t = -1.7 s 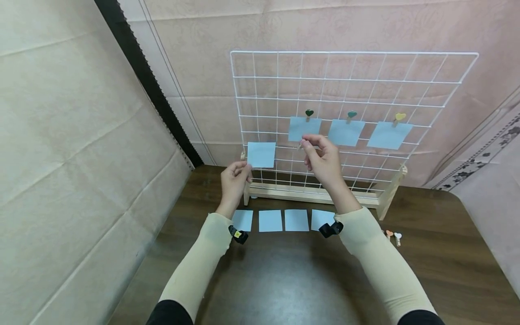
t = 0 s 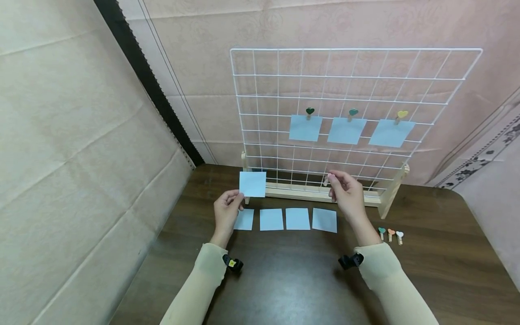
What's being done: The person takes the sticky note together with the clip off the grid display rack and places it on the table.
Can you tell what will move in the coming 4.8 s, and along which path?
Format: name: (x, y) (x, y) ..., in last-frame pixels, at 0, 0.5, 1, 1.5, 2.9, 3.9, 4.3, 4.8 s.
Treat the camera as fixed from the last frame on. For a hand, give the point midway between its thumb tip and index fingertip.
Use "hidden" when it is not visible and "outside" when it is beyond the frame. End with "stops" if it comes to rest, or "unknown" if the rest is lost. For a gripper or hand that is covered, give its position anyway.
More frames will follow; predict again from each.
light blue sticky note: (253, 184) (252, 190) (249, 198) (247, 205) (244, 219) (243, 229) (240, 236) (236, 242)
pink heart clip: (327, 179) (332, 188) (339, 199) (345, 213) (358, 234) (362, 245) (366, 246) (367, 247)
left hand: (240, 193) (240, 199) (237, 206) (236, 213) (231, 227) (230, 236) (226, 241) (223, 245)
right hand: (327, 174) (333, 183) (339, 194) (345, 208) (357, 228) (363, 240) stops

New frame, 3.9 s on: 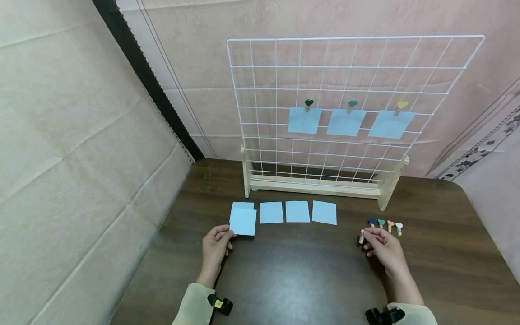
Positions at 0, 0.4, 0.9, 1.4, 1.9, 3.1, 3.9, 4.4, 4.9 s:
light blue sticky note: (243, 222) (237, 234) (232, 241) (236, 242) (235, 244) (235, 244) (233, 239) stops
pink heart clip: (362, 237) (365, 238) (366, 238) (368, 241) (370, 241) (373, 241) hidden hidden hidden
left hand: (230, 229) (226, 234) (224, 238) (224, 242) (224, 241) (223, 238) (241, 225) (253, 217) (259, 210)
right hand: (362, 232) (364, 232) (365, 234) (366, 237) (371, 234) (370, 235) (355, 217) (345, 210) (335, 204)

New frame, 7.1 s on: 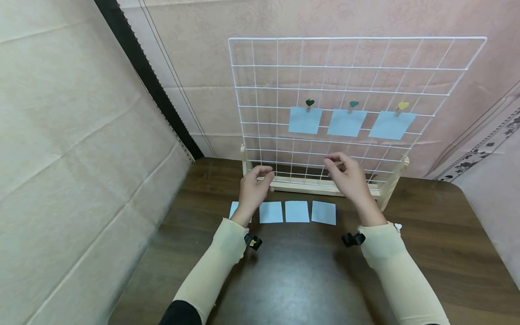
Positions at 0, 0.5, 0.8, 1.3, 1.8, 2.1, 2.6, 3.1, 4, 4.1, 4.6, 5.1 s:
light blue sticky note: (306, 120) (306, 120) (306, 120) (306, 120) (306, 120) (306, 120) (303, 120) (303, 121) (299, 128) (297, 129) (293, 133) (289, 143)
dark green heart clip: (310, 105) (310, 105) (310, 105) (310, 105) (310, 105) (307, 103) (307, 102) (309, 101) (317, 109) (318, 110) (324, 122) (334, 136)
left hand: (271, 171) (276, 161) (276, 153) (276, 141) (284, 127) (287, 122) (291, 123) (291, 123) (286, 132) (285, 134) (280, 138) (277, 147)
right hand: (323, 158) (315, 138) (314, 123) (313, 105) (309, 97) (307, 99) (306, 100) (307, 98) (318, 108) (319, 109) (323, 119) (332, 130)

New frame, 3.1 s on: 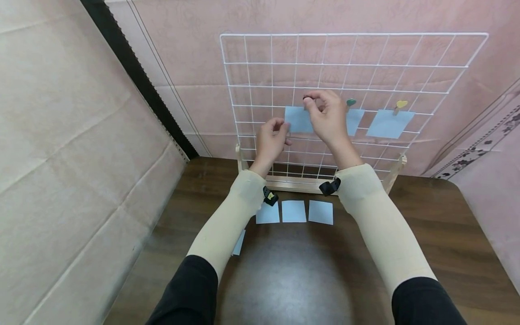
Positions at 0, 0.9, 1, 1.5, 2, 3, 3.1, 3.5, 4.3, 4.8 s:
light blue sticky note: (299, 120) (295, 128) (293, 129) (288, 133) (284, 143) (274, 170) (272, 174) (267, 185) (265, 197) (265, 207)
dark green heart clip: (305, 99) (314, 107) (315, 109) (321, 122) (330, 135) (355, 174) (358, 177) (370, 191) (375, 207) (375, 217)
left hand: (287, 123) (282, 132) (281, 133) (276, 138) (273, 147) (262, 171) (259, 174) (255, 185) (254, 199) (254, 207)
right hand: (303, 97) (314, 106) (315, 108) (319, 118) (329, 130) (356, 166) (359, 170) (368, 185) (374, 201) (376, 209)

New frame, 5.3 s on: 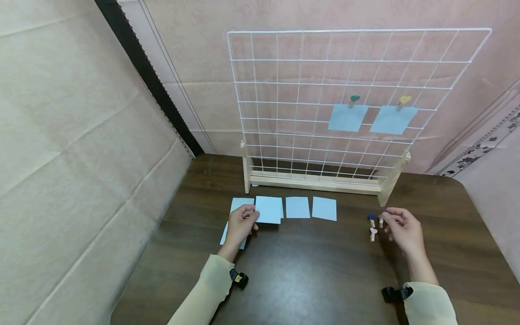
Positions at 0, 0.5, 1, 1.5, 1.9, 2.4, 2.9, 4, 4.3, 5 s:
light blue sticky note: (268, 209) (269, 219) (270, 228) (270, 232) (269, 233) stops
dark green heart clip: (381, 221) (384, 228) (382, 234) stops
left hand: (257, 210) (258, 219) (258, 226) (258, 228) (260, 232) (260, 232) (262, 229) (277, 206) (278, 197) (284, 185)
right hand: (382, 211) (383, 223) (380, 231) (380, 233) (380, 232) (382, 230) (381, 226) (368, 196) (366, 187) (360, 168)

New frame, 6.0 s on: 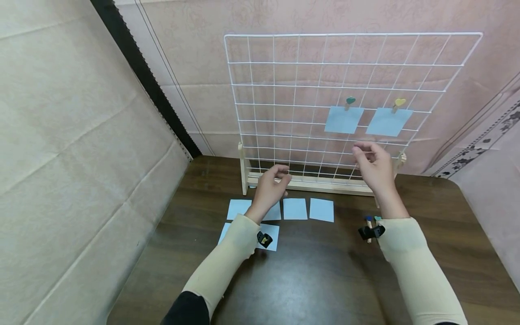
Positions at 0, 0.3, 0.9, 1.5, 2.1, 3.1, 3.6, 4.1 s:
teal heart clip: (349, 103) (349, 103) (349, 103) (349, 103) (349, 102) (348, 103) (352, 102) (360, 108)
left hand: (288, 171) (292, 166) (301, 157) (312, 144) (323, 125) (326, 122) (323, 125) (319, 127)
right hand: (354, 146) (358, 136) (360, 117) (354, 101) (349, 97) (348, 98) (353, 97) (359, 103)

